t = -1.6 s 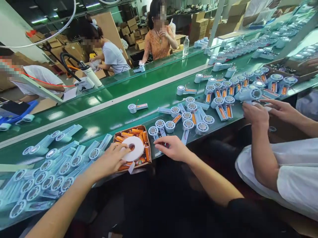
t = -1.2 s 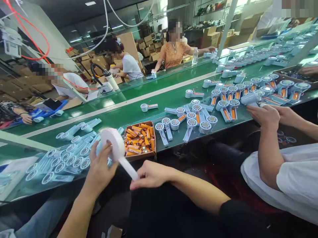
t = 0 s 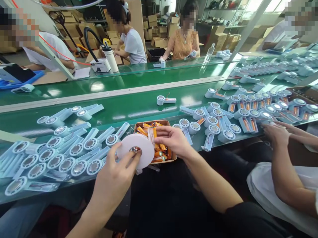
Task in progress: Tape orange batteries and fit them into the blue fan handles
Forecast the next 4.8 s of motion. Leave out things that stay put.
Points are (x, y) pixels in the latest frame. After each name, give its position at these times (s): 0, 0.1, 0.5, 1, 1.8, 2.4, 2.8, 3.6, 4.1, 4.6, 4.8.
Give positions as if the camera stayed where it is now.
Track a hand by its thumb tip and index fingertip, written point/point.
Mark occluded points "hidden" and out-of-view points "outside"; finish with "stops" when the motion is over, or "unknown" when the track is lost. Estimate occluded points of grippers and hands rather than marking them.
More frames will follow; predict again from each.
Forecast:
white tape roll: (135, 151) (138, 153) (145, 133) (149, 142) (148, 145) (149, 148) (149, 148) (149, 148) (149, 148) (135, 154) (129, 139)
blue fan housing: (115, 137) (115, 137) (115, 137) (115, 137) (115, 137) (128, 124) (145, 114) (146, 112) (147, 108) (152, 107) (152, 107)
orange battery: (155, 136) (160, 134) (179, 115) (172, 124) (201, 103) (169, 102) (153, 102) (150, 111) (153, 103) stops
left hand: (130, 165)/(141, 154) (138, 168)/(145, 156) (141, 147)/(152, 133) (149, 154)/(153, 142) (144, 152)/(146, 142) (124, 132)/(127, 130) (143, 118)/(144, 118) (144, 108)/(146, 111) (145, 109)/(143, 104) (127, 165)/(136, 154) (128, 154)/(131, 145)
right hand: (151, 145)/(150, 133) (156, 138)/(156, 129) (179, 114)/(182, 103) (169, 126)/(175, 118) (201, 103)/(208, 97) unknown

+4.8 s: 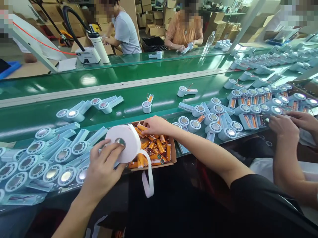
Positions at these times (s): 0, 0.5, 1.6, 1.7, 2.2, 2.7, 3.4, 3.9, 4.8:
white tape roll: (123, 143) (136, 142) (145, 137) (145, 137) (145, 137) (145, 137) (113, 143) (124, 147) (141, 144)
blue fan housing: (109, 105) (109, 105) (121, 98) (122, 100) (135, 108) (138, 107) (148, 103) stops
orange battery: (143, 128) (170, 119) (180, 93) (180, 96) (142, 103) (142, 107) (157, 103) stops
orange battery: hidden hidden hidden hidden hidden hidden (144, 158) (150, 131) (179, 100)
left hand: (122, 159)/(125, 149) (132, 153)/(140, 145) (129, 107)/(127, 106) (125, 107)/(125, 104) (134, 107)/(135, 109) (136, 104)/(136, 102) (113, 160)/(118, 145) (117, 159)/(129, 148) (145, 160)/(147, 146)
right hand: (142, 134)/(146, 131) (160, 121)/(168, 120) (179, 96)/(184, 82) (178, 99)/(182, 87) (139, 106)/(138, 101) (143, 112)/(141, 109) (149, 164)/(141, 168) (146, 139)/(146, 136) (181, 92)/(180, 88)

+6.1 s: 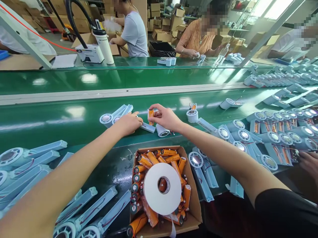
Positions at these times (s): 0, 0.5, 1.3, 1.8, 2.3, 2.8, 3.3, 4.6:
white tape roll: (162, 188) (162, 188) (162, 188) (162, 188) (162, 188) (164, 186) (153, 198) (127, 183)
blue fan housing: (144, 126) (148, 125) (157, 125) (156, 122) (170, 115) (182, 109) (182, 109) (180, 106)
orange battery: (151, 116) (150, 122) (160, 119) (162, 118) (164, 116) hidden hidden hidden
left hand: (133, 126)/(138, 129) (140, 125)/(143, 126) (153, 128)/(153, 126) (155, 113)/(155, 113) (158, 119)/(155, 115) (163, 187)/(168, 168) (142, 223)/(157, 205) (126, 203)/(127, 190)
right hand: (147, 121)/(146, 113) (149, 125)/(148, 122) (158, 123)/(155, 119) (156, 128)/(156, 124) (179, 120)/(174, 109) (203, 121)/(199, 117) (189, 108)/(192, 103) (182, 95)/(183, 97)

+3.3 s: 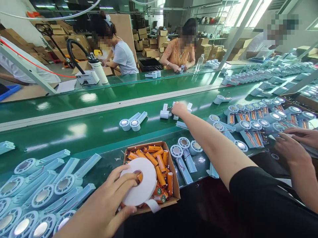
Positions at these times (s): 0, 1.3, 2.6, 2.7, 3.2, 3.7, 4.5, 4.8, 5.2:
white tape roll: (138, 180) (120, 172) (122, 188) (128, 189) (136, 184) (142, 169) (160, 189) (146, 165) (149, 169)
blue fan housing: (165, 112) (163, 110) (186, 105) stops
blue fan housing: (128, 122) (128, 122) (128, 122) (128, 122) (128, 122) (128, 122) (128, 122) (128, 122) (157, 113)
orange battery: hidden hidden (155, 170) (159, 178) (163, 183) (168, 167) (198, 164) (232, 136) (207, 112)
left hand: (129, 200)/(139, 184) (117, 188)/(117, 176) (118, 207)/(128, 193) (120, 208)/(134, 195) (128, 203)/(145, 188) (136, 191)/(150, 179) (167, 204)/(163, 190) (146, 158)/(144, 148) (153, 122)/(153, 118)
right hand: (173, 110)/(176, 106) (165, 100)/(166, 102) (158, 162)/(155, 153) (157, 175)/(157, 161) (157, 190)/(152, 170) (164, 166)/(159, 157) (205, 149)/(199, 145) (240, 124)/(232, 121) (208, 109)/(204, 105)

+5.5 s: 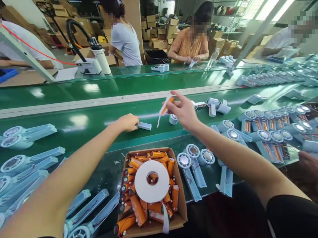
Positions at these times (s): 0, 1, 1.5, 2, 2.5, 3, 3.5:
white tape roll: (152, 180) (152, 180) (152, 180) (152, 180) (142, 176) (107, 194) (118, 200)
blue fan housing: (140, 125) (145, 124) (150, 122) (151, 122) (177, 116) stops
orange battery: (167, 106) (150, 123) (152, 121) (157, 125) (168, 137) stops
orange battery: hidden hidden hidden hidden hidden (152, 170) (166, 190)
left hand: (135, 128)/(136, 127) (143, 119)/(145, 119) (146, 116)/(147, 116) (149, 116)/(150, 113) (136, 197)/(145, 184) (113, 208)/(111, 198) (113, 216)/(126, 203)
right hand: (164, 102)/(166, 93) (149, 125)/(147, 123) (150, 122)/(149, 122) unknown

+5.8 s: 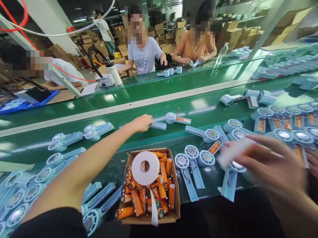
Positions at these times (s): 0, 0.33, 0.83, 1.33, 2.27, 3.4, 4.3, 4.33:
white tape roll: (146, 167) (146, 167) (146, 167) (146, 167) (148, 165) (124, 183) (128, 185) (128, 188)
blue fan housing: (153, 124) (150, 133) (154, 135) (157, 135) (168, 136) stops
orange battery: (234, 152) (155, 127) (158, 130) (162, 131) (175, 134) stops
orange battery: hidden hidden hidden hidden (164, 172) hidden (158, 177) (161, 175)
left hand: (151, 130)/(151, 129) (153, 129)/(150, 131) (158, 128)/(157, 127) unknown
right hand: (225, 153)/(230, 138) (154, 128)/(152, 122) (159, 134)/(160, 130) (156, 134)/(157, 134) (155, 179)/(163, 181) (142, 200)/(138, 196) (148, 191)/(153, 167) (152, 185)/(157, 164)

